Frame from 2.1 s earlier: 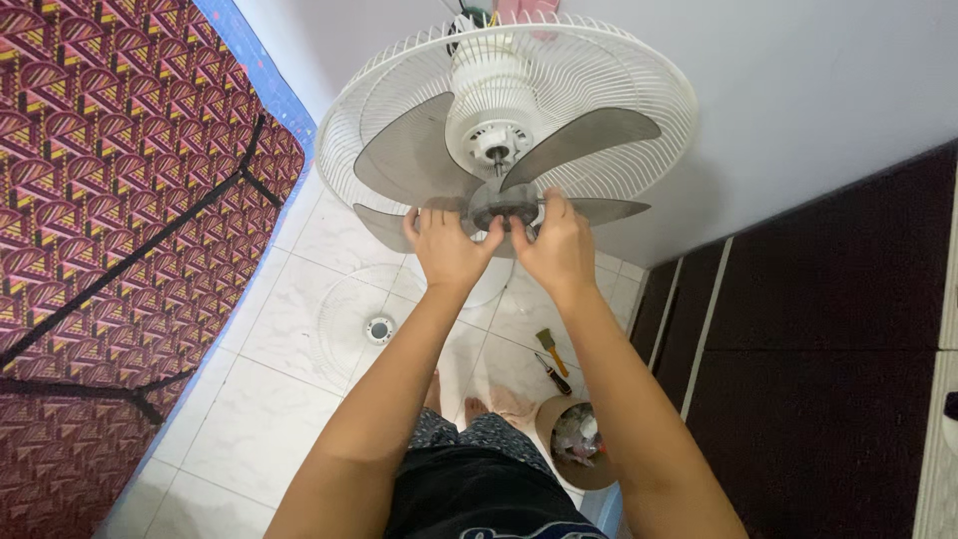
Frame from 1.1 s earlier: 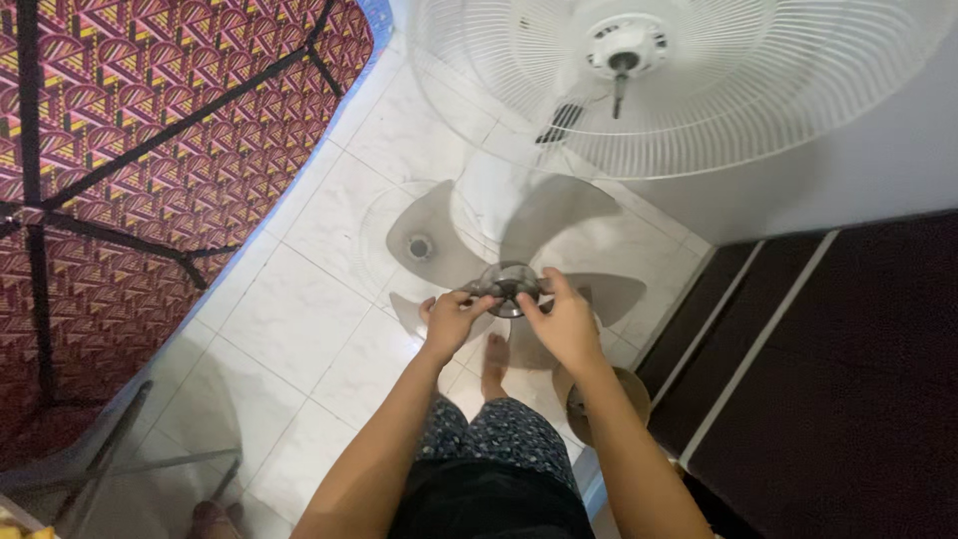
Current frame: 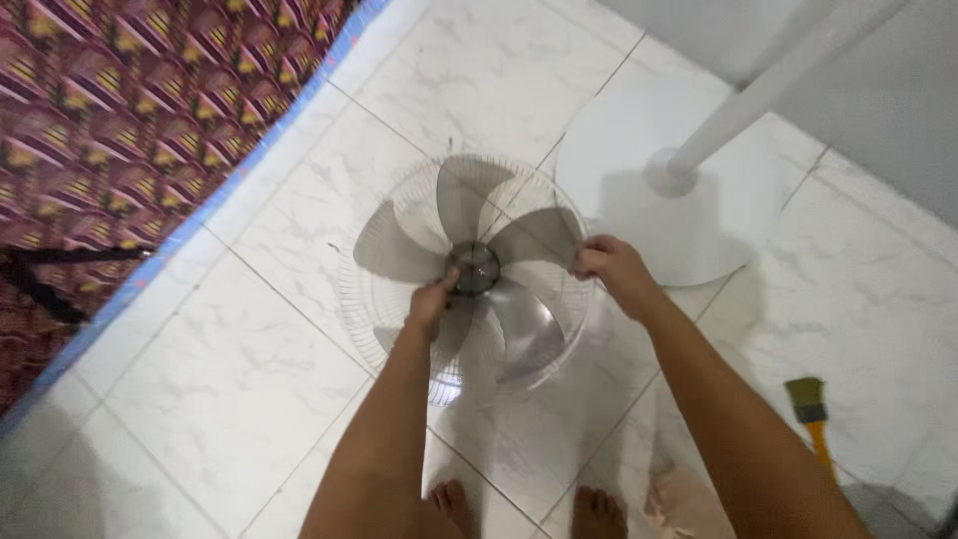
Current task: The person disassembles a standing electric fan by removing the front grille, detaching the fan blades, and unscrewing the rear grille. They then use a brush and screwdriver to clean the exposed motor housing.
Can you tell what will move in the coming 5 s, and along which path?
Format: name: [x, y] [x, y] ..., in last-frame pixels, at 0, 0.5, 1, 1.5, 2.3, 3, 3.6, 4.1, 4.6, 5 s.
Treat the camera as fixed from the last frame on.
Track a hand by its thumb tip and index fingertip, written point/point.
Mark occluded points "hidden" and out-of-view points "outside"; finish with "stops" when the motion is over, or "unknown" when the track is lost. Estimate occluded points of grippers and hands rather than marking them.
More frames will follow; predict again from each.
small dark blade cap: [578, 266] [553, 275] [542, 279] [562, 324] stops
left hand: [456, 272]/[454, 283] [450, 260]/[450, 272] [457, 255]/[446, 272] [465, 281]/[429, 269] unknown
right hand: [580, 257]/[574, 248] [552, 285]/[546, 264] [557, 293]/[539, 281] [564, 306]/[546, 284] unknown

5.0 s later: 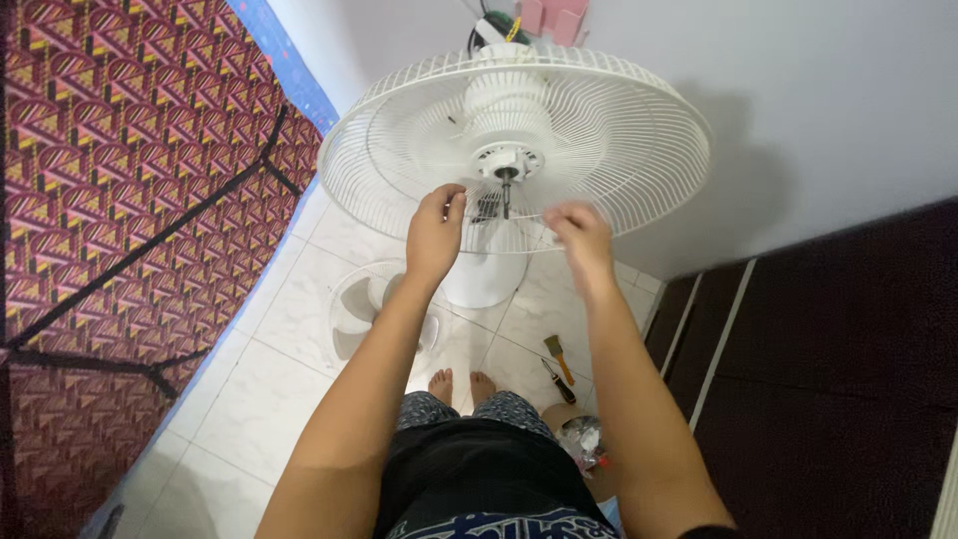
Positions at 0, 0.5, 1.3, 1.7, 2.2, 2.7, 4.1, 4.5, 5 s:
left hand: [461, 194]/[461, 190] [382, 164]/[308, 150] [329, 158]/[332, 124] [325, 163]/[333, 125] [340, 172]/[298, 160] [499, 171]/[497, 192] [509, 160]/[488, 181] [483, 165]/[497, 184] [482, 176]/[509, 197]
right hand: [553, 220]/[549, 211] [525, 149]/[509, 184] [518, 146]/[509, 163] [517, 147]/[510, 160] [509, 151]/[507, 172] [512, 162]/[525, 186] [523, 156]/[520, 180] [527, 160]/[511, 184] [514, 168]/[517, 178]

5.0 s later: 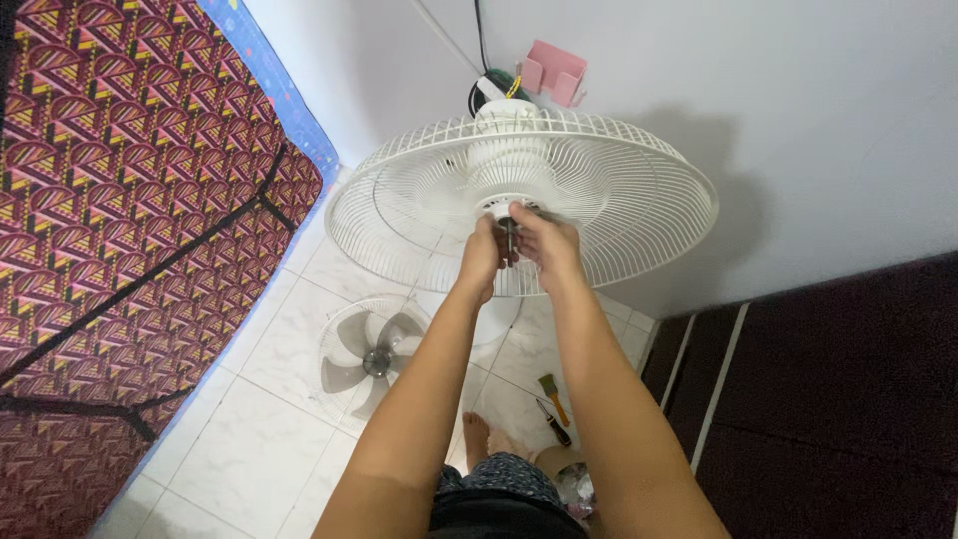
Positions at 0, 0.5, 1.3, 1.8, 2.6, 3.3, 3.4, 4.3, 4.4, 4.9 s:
left hand: [487, 214]/[512, 235] [484, 209]/[513, 228] [484, 210]/[509, 218] [485, 209]/[506, 236] [530, 204]/[503, 227] stops
right hand: [518, 208]/[520, 217] [491, 209]/[525, 218] [492, 209]/[518, 213] [508, 212]/[524, 222] [536, 212]/[521, 212] stops

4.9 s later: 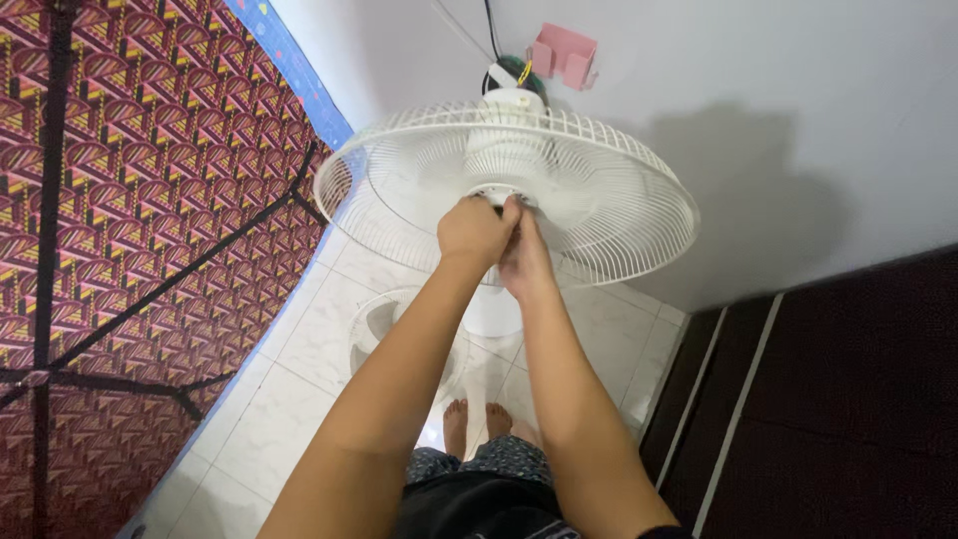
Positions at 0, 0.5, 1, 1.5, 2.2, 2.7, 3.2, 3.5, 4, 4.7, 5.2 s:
left hand: [513, 200]/[487, 224] [496, 203]/[498, 222] [499, 199]/[487, 211] [502, 198]/[485, 210] [468, 244]/[480, 262] [460, 277]/[467, 246] [462, 254]/[474, 238] [462, 242]/[466, 214] [477, 255]/[490, 241] [491, 255]/[501, 232] [486, 259]/[499, 234]
right hand: [524, 199]/[504, 202] [512, 197]/[518, 224] [511, 196]/[513, 222] [514, 195]/[509, 218] [541, 219]/[526, 237] [528, 263]/[541, 246] [520, 242]/[531, 215] [528, 253]/[537, 228] [527, 289]/[521, 274] [523, 293]/[521, 268] [519, 286]/[519, 262]

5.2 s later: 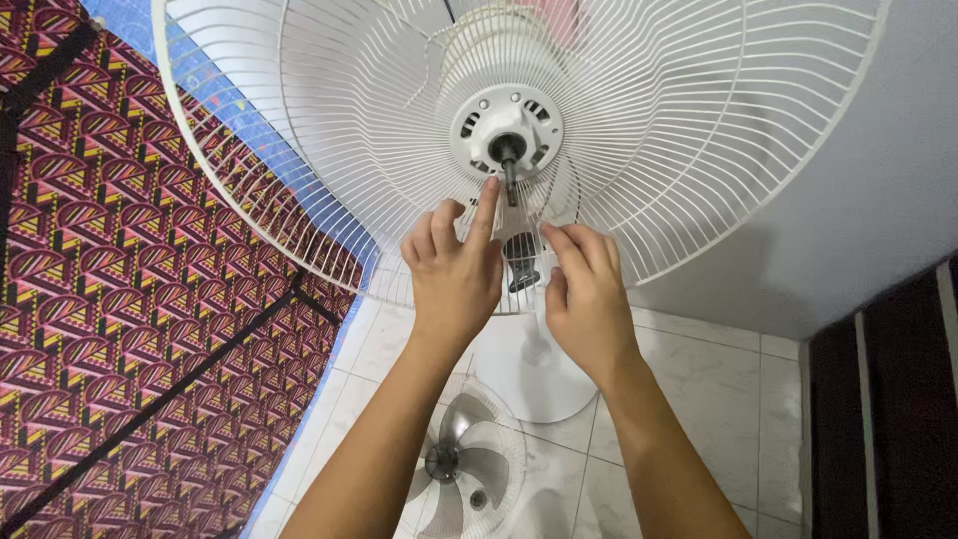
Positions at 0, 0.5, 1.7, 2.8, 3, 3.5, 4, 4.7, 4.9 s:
white grille lock nut: [506, 141] [504, 151] [500, 152] [497, 147] [498, 148] [496, 137] [483, 152] [498, 148] [499, 147]
left hand: [494, 245]/[493, 185] [490, 243]/[488, 184] [508, 110]/[474, 167] [508, 109]/[478, 171] [507, 108]/[478, 172] [437, 84]/[452, 156] [484, 99]/[453, 167] [510, 104]/[495, 162] [513, 98]/[496, 158]
right hand: [557, 272]/[543, 228] [552, 265]/[539, 217] [534, 150]/[490, 152] [532, 136]/[515, 141] [531, 137]/[510, 143] [525, 118]/[509, 136] [522, 132]/[500, 139] [533, 139]/[518, 148] [537, 134]/[515, 147]

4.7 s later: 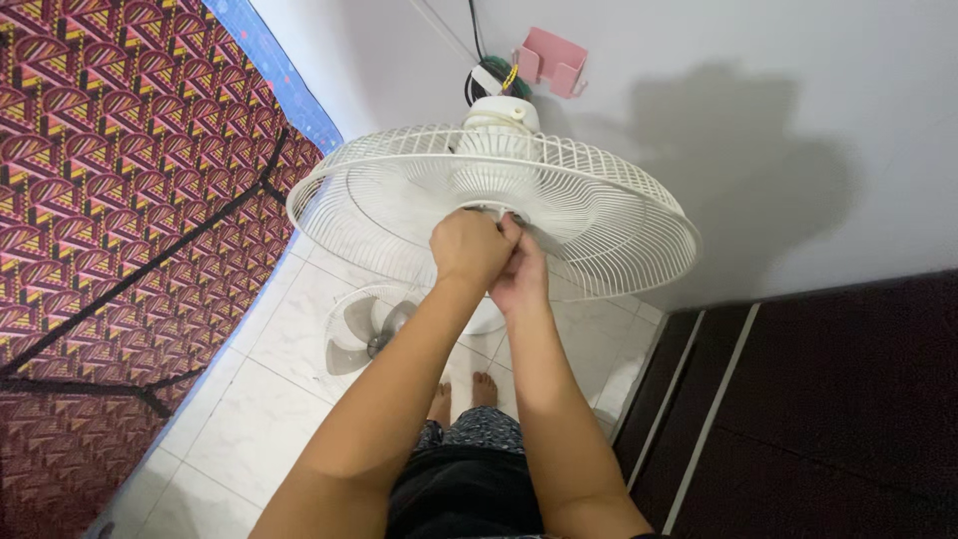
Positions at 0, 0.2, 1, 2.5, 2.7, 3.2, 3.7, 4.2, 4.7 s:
white grille lock nut: [493, 219] [494, 218] [482, 213] [474, 225] stops
left hand: [510, 218]/[490, 239] [512, 217]/[491, 237] [522, 292]/[518, 320] [446, 238]/[441, 240] [440, 227]/[439, 225] [450, 242]/[451, 223] [446, 251]/[444, 211] [447, 250]/[443, 218] [444, 253]/[441, 220]
right hand: [516, 223]/[505, 222] [519, 219]/[503, 219] [499, 239]/[519, 221] [515, 246]/[519, 231] [523, 241]/[534, 225] [519, 232]/[513, 221] [531, 228]/[538, 212] [528, 231]/[510, 231] [532, 224]/[533, 213]

